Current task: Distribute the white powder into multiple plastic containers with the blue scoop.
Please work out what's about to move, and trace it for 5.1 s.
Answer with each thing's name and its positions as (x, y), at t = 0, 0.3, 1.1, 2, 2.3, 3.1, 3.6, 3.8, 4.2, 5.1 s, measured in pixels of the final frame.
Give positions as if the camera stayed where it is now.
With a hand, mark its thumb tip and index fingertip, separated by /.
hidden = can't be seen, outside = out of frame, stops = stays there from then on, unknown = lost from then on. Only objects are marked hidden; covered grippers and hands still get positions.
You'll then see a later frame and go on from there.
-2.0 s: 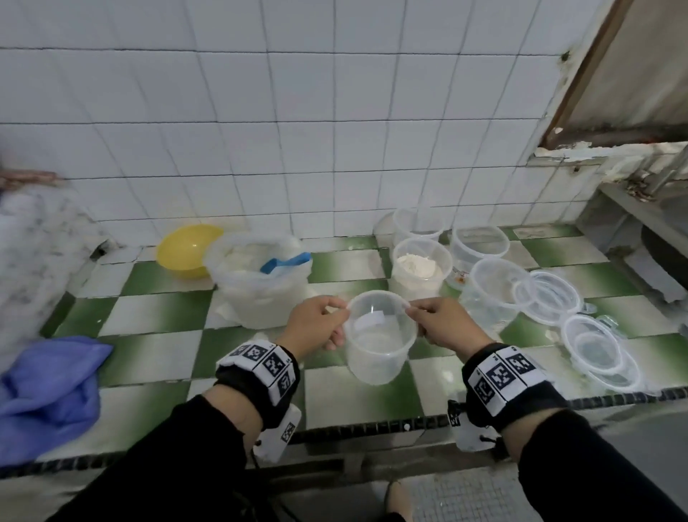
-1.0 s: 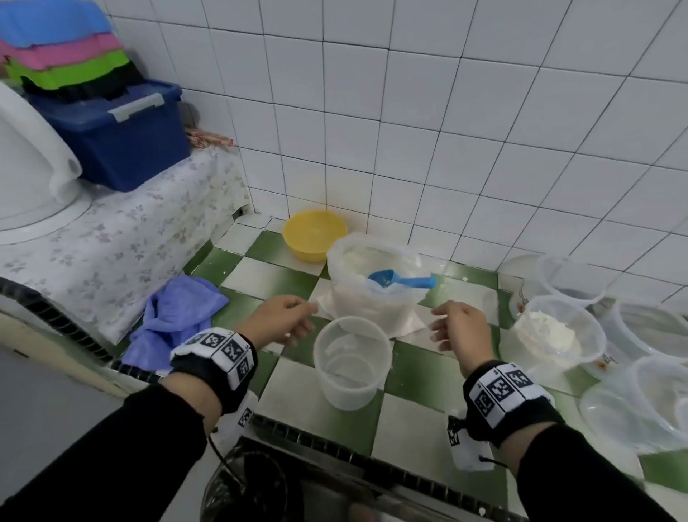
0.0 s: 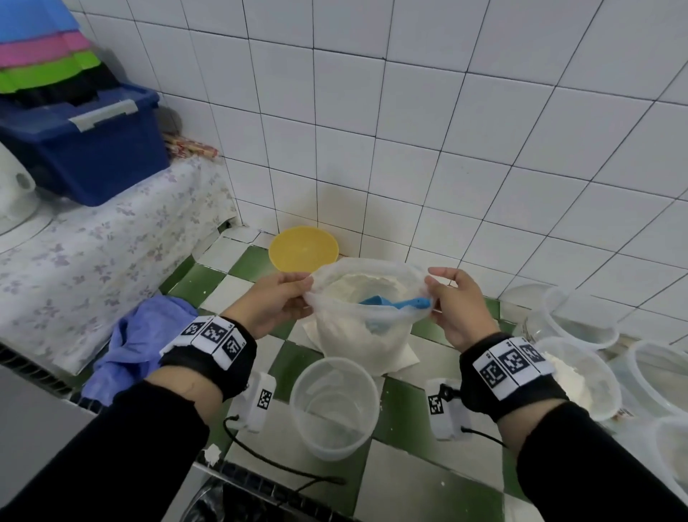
left hand: (312, 283)/(314, 283) (321, 274)/(321, 270) (312, 282)/(329, 271) (314, 301)/(309, 290) (322, 301)/(307, 289) (311, 286)/(319, 295) (338, 288)/(350, 276) (334, 273)/(344, 261) (329, 268)/(334, 268) (311, 296)/(311, 291)
right hand: (428, 280)/(427, 275) (414, 275)/(409, 262) (426, 310)/(411, 285) (424, 317)/(428, 289) (424, 320)/(428, 291) (420, 316)/(419, 289) (397, 291)/(390, 280) (403, 277)/(401, 268) (408, 276)/(401, 273) (425, 316)/(422, 306)

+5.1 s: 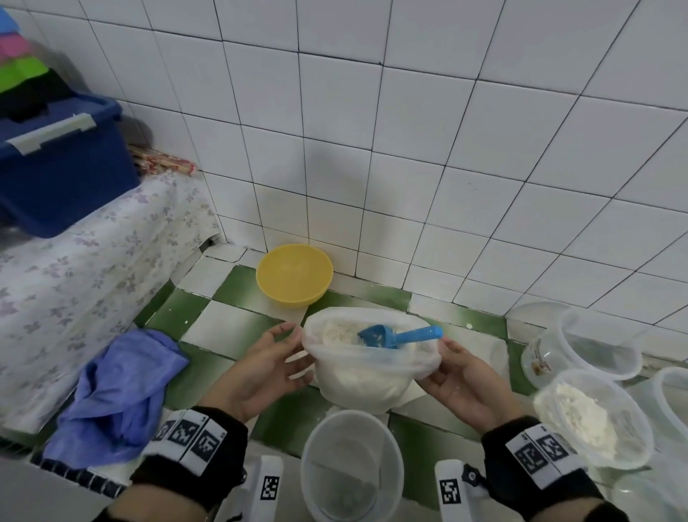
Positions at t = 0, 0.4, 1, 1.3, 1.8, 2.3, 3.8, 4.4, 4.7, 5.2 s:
blue plastic scoop: (393, 337) (393, 337) (393, 337) (393, 337) (393, 337) (393, 337) (381, 355) (386, 354) (388, 354) (388, 400)
left hand: (307, 336)/(306, 327) (308, 356)/(293, 337) (333, 325)/(329, 314) (341, 324)/(342, 307) (329, 306)/(326, 301) (328, 310)/(327, 305) (342, 388)/(327, 324) (336, 397)/(322, 339) (337, 394)/(324, 339) (330, 396)/(321, 350)
right hand: (434, 351)/(429, 335) (426, 362)/(420, 338) (428, 328)/(422, 319) (405, 324)/(401, 313) (408, 312)/(416, 293) (427, 287)/(417, 312) (393, 346)/(400, 365) (406, 358)/(412, 373) (419, 351)/(419, 364) (431, 385)/(435, 412)

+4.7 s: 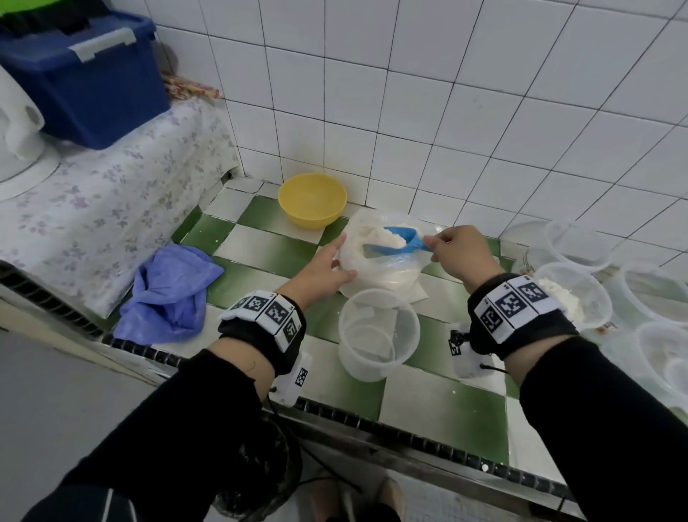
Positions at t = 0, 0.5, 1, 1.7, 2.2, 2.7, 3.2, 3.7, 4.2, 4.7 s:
clear round plastic container: (377, 334) (377, 334) (378, 337) (384, 337) (367, 322) (364, 319) (367, 318) (373, 320) stops
blue plastic scoop: (401, 241) (403, 264) (401, 309) (389, 322) (401, 266) (420, 234) (394, 250) (409, 246) (420, 254) (412, 289)
left hand: (358, 274)/(345, 237) (353, 273)/(344, 243) (345, 297)/(355, 302) (362, 300)/(364, 301) (339, 289)/(344, 292) (344, 285)/(345, 292) (343, 287)/(344, 295) (341, 295)/(347, 299) (345, 295)/(347, 300) (346, 298)/(349, 301)
right hand: (427, 236)/(426, 250) (437, 254)/(441, 271) (428, 294)/(427, 303) (419, 312)/(408, 312) (438, 258)/(430, 264) (452, 241)/(437, 230) (416, 248)/(418, 258) (432, 251)/(426, 259) (461, 249)/(449, 255) (446, 287)/(431, 286)

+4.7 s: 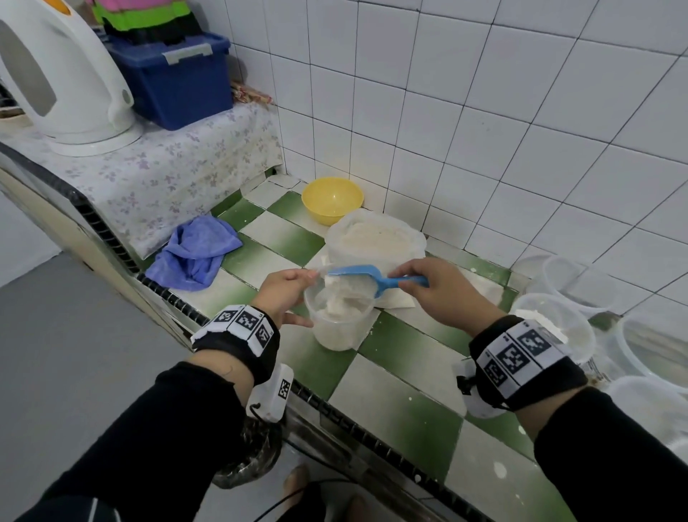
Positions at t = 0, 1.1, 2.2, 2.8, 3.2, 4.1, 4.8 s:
blue plastic scoop: (371, 279) (386, 237) (383, 242) (384, 241) (375, 281) (374, 270) (396, 229)
left hand: (316, 278)/(321, 283) (318, 279)/(328, 272) (318, 270)/(322, 247) (316, 277)/(323, 276) (317, 277)/(324, 276) (316, 278)/(324, 278) (316, 271)/(319, 273)
right hand: (401, 282)/(389, 280) (417, 246)/(409, 244) (400, 243)/(399, 254) (422, 244)/(413, 248) (408, 277)/(396, 276) (414, 276)/(401, 272) (417, 237)/(414, 229)

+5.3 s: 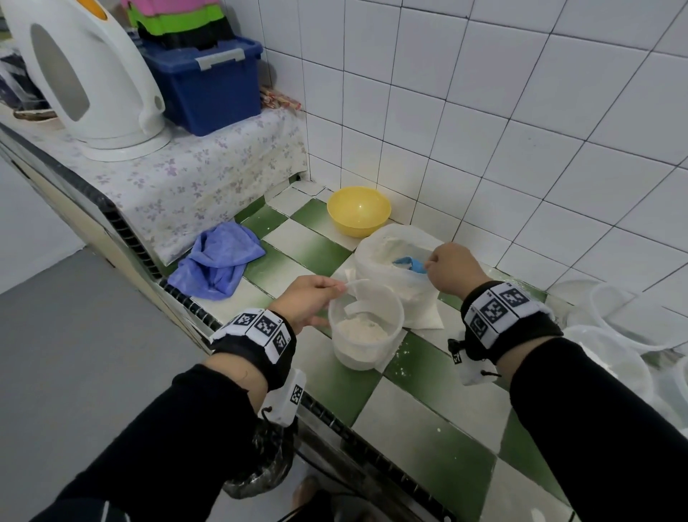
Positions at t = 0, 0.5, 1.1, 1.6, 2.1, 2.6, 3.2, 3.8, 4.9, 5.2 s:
clear round plastic container: (365, 324) (367, 329) (367, 342) (368, 343) (368, 343) (368, 331) stops
blue plastic scoop: (411, 264) (414, 262) (414, 293) (405, 313) (402, 313) (414, 266) (431, 256) (408, 266) (415, 263) (419, 259)
left hand: (346, 291)/(346, 295) (346, 293)/(347, 298) (345, 304)/(348, 309) (345, 303)/(348, 309) (345, 304)/(348, 309) (344, 297)/(347, 303) (348, 291)/(349, 295) (349, 291)/(350, 293) (345, 291)/(346, 299) (342, 298)/(344, 299)
right hand: (432, 266)/(432, 273) (446, 268)/(441, 274) (458, 296)/(445, 299) (450, 322)/(433, 315) (448, 323)/(433, 316) (456, 284)/(445, 278) (458, 264)/(450, 251) (422, 263)/(426, 275) (442, 265)/(438, 271) (457, 263)/(449, 269)

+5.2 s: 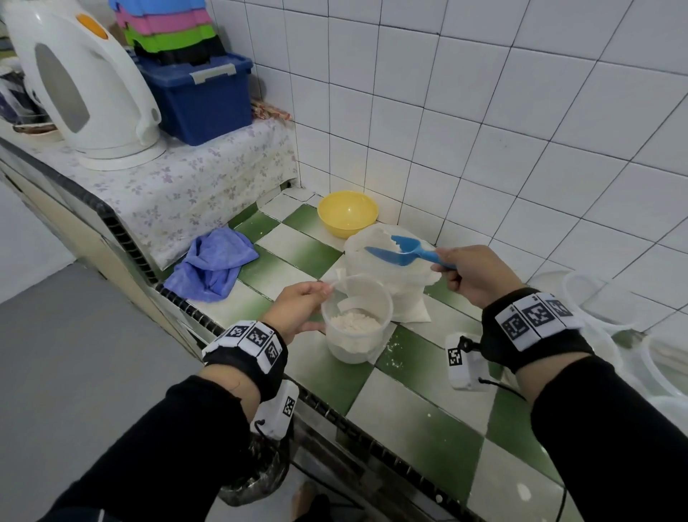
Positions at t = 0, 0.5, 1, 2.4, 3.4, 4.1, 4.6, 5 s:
blue plastic scoop: (403, 252) (398, 289) (383, 298) (418, 246) (384, 256) (396, 261) (401, 256) (391, 290)
right hand: (438, 254)/(431, 259) (435, 290)/(422, 291) (417, 309)/(407, 302) (449, 263)/(440, 254) (408, 259)/(401, 265) (422, 263)/(414, 268) (441, 259)/(429, 263) (426, 289)/(412, 289)

